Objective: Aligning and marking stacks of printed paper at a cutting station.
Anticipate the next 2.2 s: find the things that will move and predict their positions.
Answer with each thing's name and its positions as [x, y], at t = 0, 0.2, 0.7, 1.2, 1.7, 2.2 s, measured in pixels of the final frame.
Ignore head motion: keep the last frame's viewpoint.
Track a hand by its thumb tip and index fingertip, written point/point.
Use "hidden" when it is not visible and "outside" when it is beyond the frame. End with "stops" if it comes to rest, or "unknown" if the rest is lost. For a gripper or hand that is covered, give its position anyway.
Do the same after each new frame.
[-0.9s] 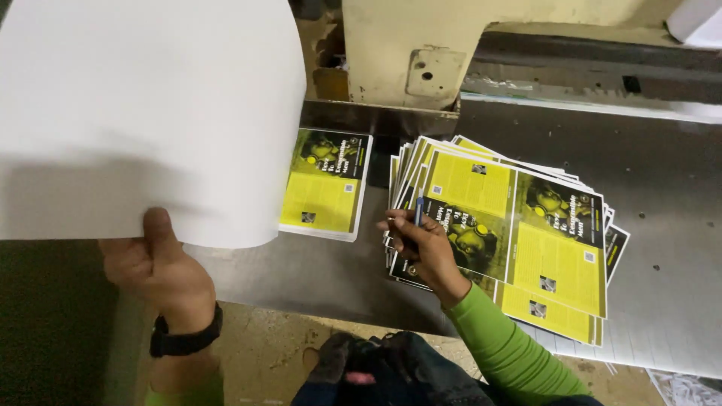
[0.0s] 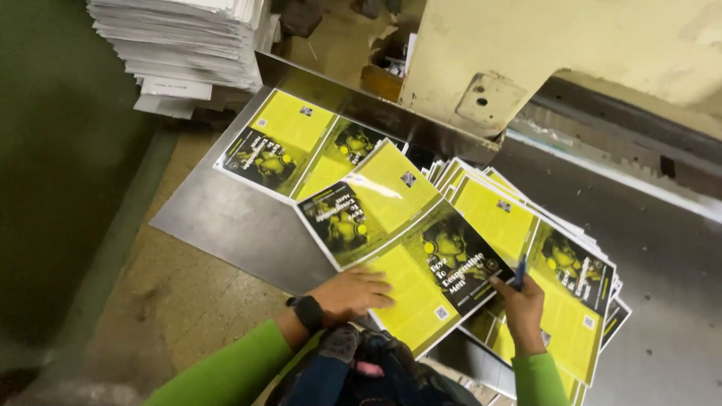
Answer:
yellow and black printed sheet with white back: [404, 246] [427, 231] [453, 232] [456, 235] [481, 242] [499, 193]
blue pen: [520, 273] [557, 292] [584, 298] [585, 298] [587, 316] [673, 308]
left hand: [378, 314]/[389, 297] [356, 242]/[342, 212] [359, 212]/[331, 226] [369, 210]/[361, 221] [382, 226]/[375, 215] [415, 167]/[415, 173]
right hand: [490, 279]/[502, 281] [526, 287]/[532, 293] [552, 292]/[557, 297] [556, 294]/[560, 292] [556, 303]/[568, 315] [610, 286]/[677, 278]

